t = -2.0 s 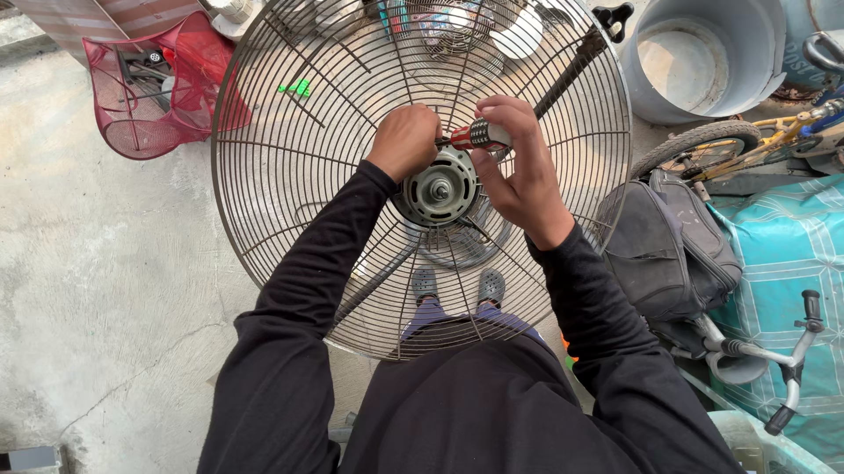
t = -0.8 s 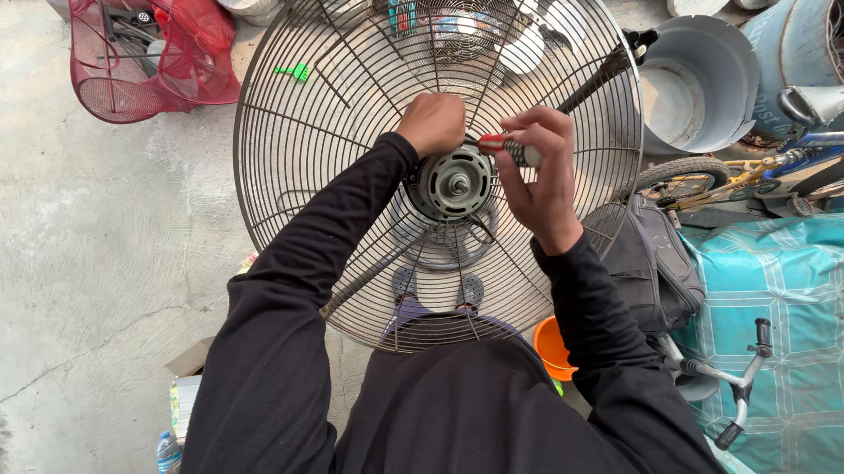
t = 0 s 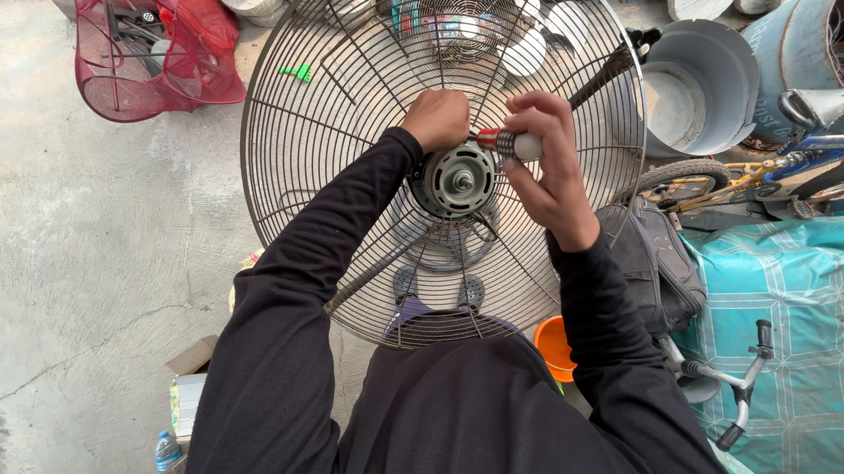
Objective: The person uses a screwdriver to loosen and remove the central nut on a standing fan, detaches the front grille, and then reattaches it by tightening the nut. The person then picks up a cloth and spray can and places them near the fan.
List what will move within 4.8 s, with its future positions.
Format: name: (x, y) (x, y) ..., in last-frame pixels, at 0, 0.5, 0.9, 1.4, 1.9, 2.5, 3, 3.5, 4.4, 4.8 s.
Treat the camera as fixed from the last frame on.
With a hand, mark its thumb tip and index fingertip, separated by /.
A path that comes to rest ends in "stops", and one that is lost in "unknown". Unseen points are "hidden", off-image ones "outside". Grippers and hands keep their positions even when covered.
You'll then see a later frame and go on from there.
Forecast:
red-handled screwdriver: (498, 140) (574, 144) (537, 181) (525, 194) (526, 192) (519, 140) (517, 146) (508, 150) (496, 142) (496, 138)
left hand: (459, 122)/(452, 129) (447, 131)/(462, 128) (451, 132)/(444, 130) (450, 127)/(445, 129) (453, 127)/(449, 128) (445, 130)/(451, 129) (444, 130)/(449, 129) (446, 131)/(449, 128) (451, 120)/(450, 122) (448, 121)/(449, 124)
right hand: (507, 153)/(510, 129) (607, 124)/(624, 106) (518, 156)/(517, 142) (496, 154)/(487, 139) (496, 155)/(487, 136) (523, 158)/(564, 131) (524, 166)/(561, 139) (495, 173)/(550, 144) (534, 150)/(517, 126) (499, 112)/(543, 98)

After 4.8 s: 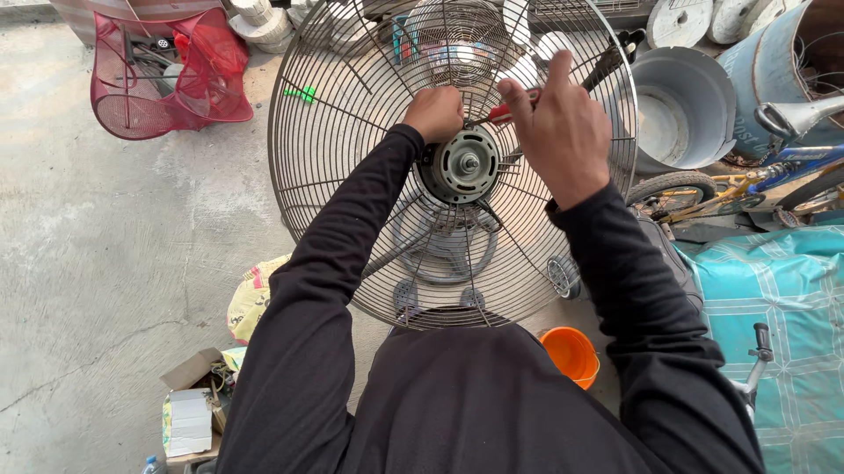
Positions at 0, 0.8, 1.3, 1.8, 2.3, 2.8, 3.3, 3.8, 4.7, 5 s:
red-handled screwdriver: (502, 113) (498, 102) (502, 97) (501, 96) (508, 99) (509, 97) (513, 99) (502, 112) (507, 117) (501, 119)
right hand: (505, 87)/(544, 77) (523, 89)/(523, 68) (486, 89)/(525, 66) (508, 94)/(525, 63) (508, 94)/(545, 64) (509, 93)/(533, 53) (499, 94)/(540, 77) (507, 82)/(537, 84) (526, 78)/(556, 77) (514, 102)/(529, 83)

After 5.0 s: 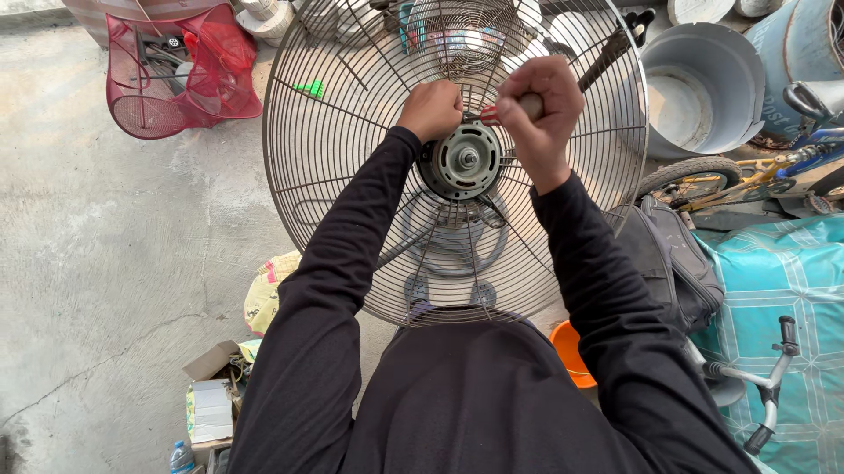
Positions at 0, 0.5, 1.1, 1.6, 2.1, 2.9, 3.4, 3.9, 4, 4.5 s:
red-handled screwdriver: (496, 115) (494, 102) (505, 93) (497, 105) (495, 97) (502, 92) (499, 104) (499, 104) (496, 104) (502, 110)
left hand: (452, 110)/(453, 113) (458, 119)/(471, 115) (460, 120)/(471, 115) (456, 114)/(469, 113) (459, 113)/(469, 113) (459, 110)/(473, 111) (459, 112)/(470, 113) stops
right hand: (510, 97)/(523, 77) (501, 106)/(509, 74) (491, 96)/(524, 57) (477, 119)/(522, 83) (505, 111)/(514, 65) (499, 83)/(534, 68) (509, 98)/(545, 82) (501, 99)/(520, 65) (511, 107)/(489, 57) (513, 77)/(534, 66)

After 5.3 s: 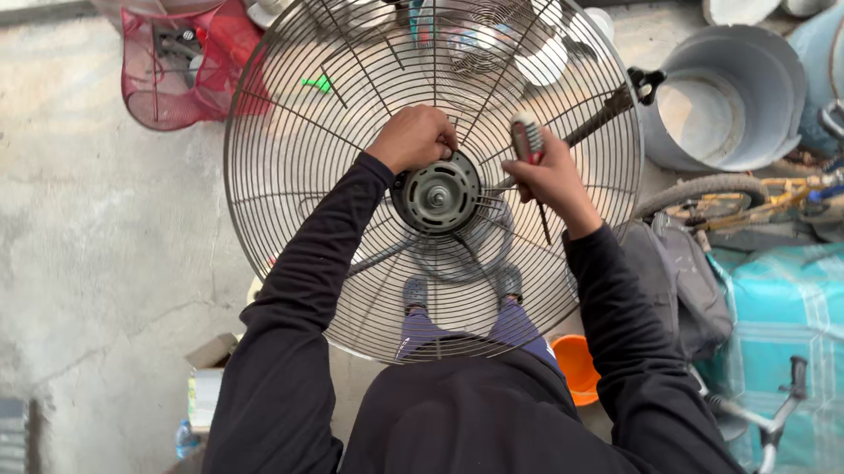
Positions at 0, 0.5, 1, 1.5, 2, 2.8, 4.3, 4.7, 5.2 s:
red-handled screwdriver: (533, 165) (522, 175) (520, 172) (519, 170) (533, 160) (522, 102) (455, 138) (439, 159) (427, 161)
left hand: (444, 153)/(448, 149) (440, 144)/(431, 141) (430, 144)/(431, 145) (431, 148)/(429, 146) (433, 149)/(433, 148) (427, 149)/(430, 148) (427, 140)/(428, 136) (423, 131)/(429, 132) (434, 123)/(439, 126)
right hand: (505, 163)/(516, 143) (498, 178)/(508, 169) (497, 176)/(504, 166) (496, 178)/(500, 167) (530, 124)/(525, 125) (552, 76)/(536, 83) (443, 152)/(460, 111) (445, 139)/(464, 123) (439, 137)/(453, 145)

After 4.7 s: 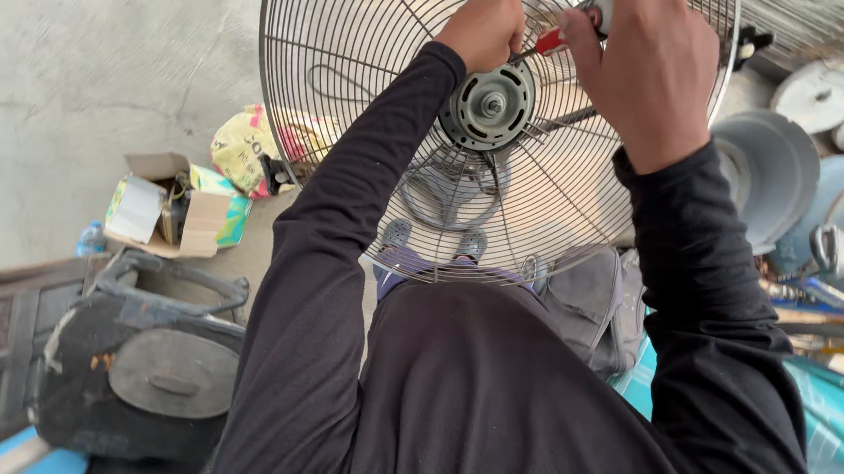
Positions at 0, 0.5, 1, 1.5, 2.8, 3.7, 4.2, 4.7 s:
red-handled screwdriver: (554, 38) (530, 41) (548, 70) hidden (484, 217) (483, 204) (475, 218) (524, 195)
standing fan with wire grille and black motor: (489, 105) (484, 103) (456, 96) (478, 100) (460, 96) (483, 123) (463, 125) (473, 111)
left hand: (504, 38)/(510, 42) (518, 37)/(522, 43) outside outside (307, 93)/outside (354, 274)/(379, 193) (345, 262)/(359, 183) (284, 229)/(353, 135)
right hand: (575, 17)/(607, 7) (563, 18)/(569, 36) (589, 75)/(597, 47) (478, 164)/(535, 145) (471, 144)/(544, 105) (493, 152)/(538, 134) (477, 151)/(546, 119) (534, 110)/(542, 93)

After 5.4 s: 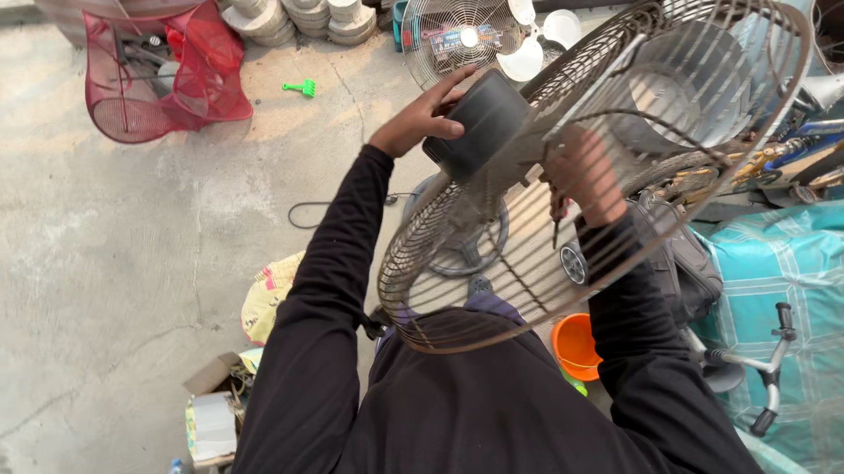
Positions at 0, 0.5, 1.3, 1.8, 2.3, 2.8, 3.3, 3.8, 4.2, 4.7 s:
red-handled screwdriver: (558, 204) (549, 220) (533, 224) (494, 288) (374, 334) (316, 216) (328, 72) (355, 82) (360, 77) (361, 67)
standing fan with wire grille and black motor: (508, 142) (509, 148) (501, 147) (479, 137) (483, 132) (483, 122) (468, 118) (472, 117) (487, 130) (486, 141)
left hand: (458, 129)/(469, 63) (450, 179)/(450, 98) (444, 192)/(442, 112) (420, 154)/(436, 111) (405, 144)/(420, 112) (424, 101)/(494, 75) (435, 86)/(432, 140) (483, 43)/(450, 134) (505, 60)/(466, 135) (503, 77)/(459, 144)
right hand: (544, 141)/(551, 131) (546, 151)/(549, 131) (542, 146)/(545, 143) (545, 258)/(554, 261) (399, 343)/(407, 326) (296, 226)/(315, 210) (291, 54)/(336, 87) (325, 72)/(363, 98) (337, 78)/(375, 73) (348, 45)/(355, 78)

